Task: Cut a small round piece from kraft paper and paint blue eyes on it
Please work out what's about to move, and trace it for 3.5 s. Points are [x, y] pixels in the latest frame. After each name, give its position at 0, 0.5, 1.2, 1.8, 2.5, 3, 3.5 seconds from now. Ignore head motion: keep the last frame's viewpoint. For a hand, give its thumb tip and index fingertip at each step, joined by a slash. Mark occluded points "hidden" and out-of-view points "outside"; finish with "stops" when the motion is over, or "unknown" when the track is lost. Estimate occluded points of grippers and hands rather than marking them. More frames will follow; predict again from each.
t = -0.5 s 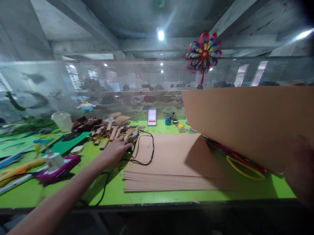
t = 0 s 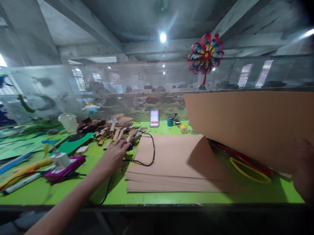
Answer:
large kraft paper sheet: hidden [218, 122] [187, 148] [183, 150] [181, 146] [180, 146] [181, 149]
blue hot glue gun: [128, 145] [121, 147] stops
left hand: [132, 153]/[132, 145] [152, 171]/[158, 167] [175, 174]/[172, 169] [163, 171]/[163, 175] [169, 165]/[162, 170] unknown

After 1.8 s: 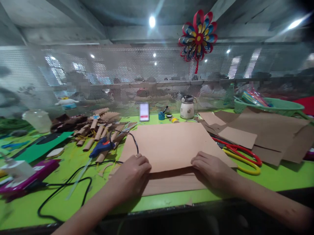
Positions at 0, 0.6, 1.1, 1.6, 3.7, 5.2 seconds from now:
large kraft paper sheet: [173, 146] [171, 142] [170, 141] [171, 146] [168, 147] [166, 147]
left hand: [151, 171]/[151, 176] [158, 164]/[150, 170] unknown
right hand: [197, 168]/[195, 173] [203, 160]/[200, 164] [212, 152]/[215, 154] [221, 160]/[225, 167] [209, 158]/[221, 157] [213, 155]/[211, 154]

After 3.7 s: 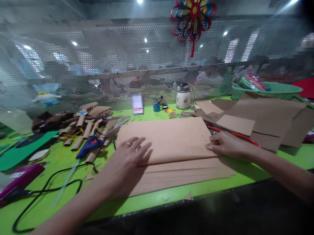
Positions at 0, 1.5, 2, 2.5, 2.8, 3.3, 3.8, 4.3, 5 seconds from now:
right hand: [207, 148]/[219, 147] [211, 145]/[208, 144] [199, 163]/[189, 154] [185, 181]/[174, 159] [185, 180]/[175, 159] [192, 171]/[183, 153] [184, 182]/[173, 159] [188, 184]/[174, 162] [187, 187]/[174, 162]

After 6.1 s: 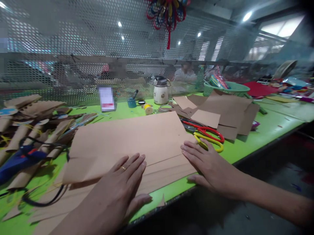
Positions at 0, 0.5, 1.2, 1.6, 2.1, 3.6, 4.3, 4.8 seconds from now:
large kraft paper sheet: [130, 142] [130, 142] [137, 142] [136, 143] [134, 145] [135, 133] [138, 140] [139, 139]
left hand: [150, 196]/[148, 164] [149, 197]/[147, 166] [158, 201]/[152, 164] [125, 217]/[122, 174] [110, 216]/[98, 183] [101, 155]/[88, 161] [102, 156]/[91, 162] [104, 155]/[100, 154]
right hand: [187, 177]/[181, 153] [195, 167]/[194, 149] [159, 187]/[150, 164] [163, 186]/[157, 163] [164, 184]/[158, 163] [181, 133]/[185, 137] [182, 135]/[192, 135] [181, 138]/[191, 136]

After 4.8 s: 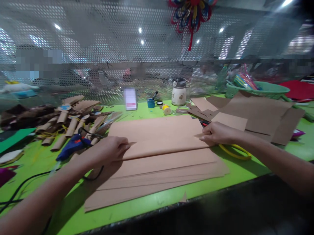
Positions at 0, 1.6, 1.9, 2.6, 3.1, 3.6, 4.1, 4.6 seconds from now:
right hand: [201, 139]/[212, 139] [198, 134]/[206, 140] [198, 134]/[204, 138] [197, 135]/[203, 138] [198, 135]/[203, 138] [188, 152]/[183, 147] [172, 172]/[165, 156] [172, 173]/[168, 156]

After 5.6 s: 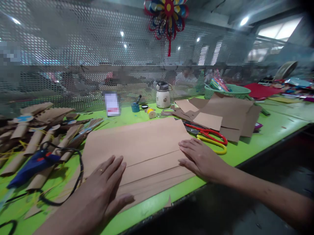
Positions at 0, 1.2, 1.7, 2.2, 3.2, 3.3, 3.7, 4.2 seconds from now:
left hand: [130, 196]/[125, 164] [118, 200]/[114, 169] unknown
right hand: [180, 161]/[178, 150] [187, 151]/[188, 149] [183, 154]/[188, 156] [184, 154]/[188, 157] [169, 161]/[166, 159] [164, 163]/[164, 162] [167, 164]/[169, 163] [164, 170]/[168, 167]

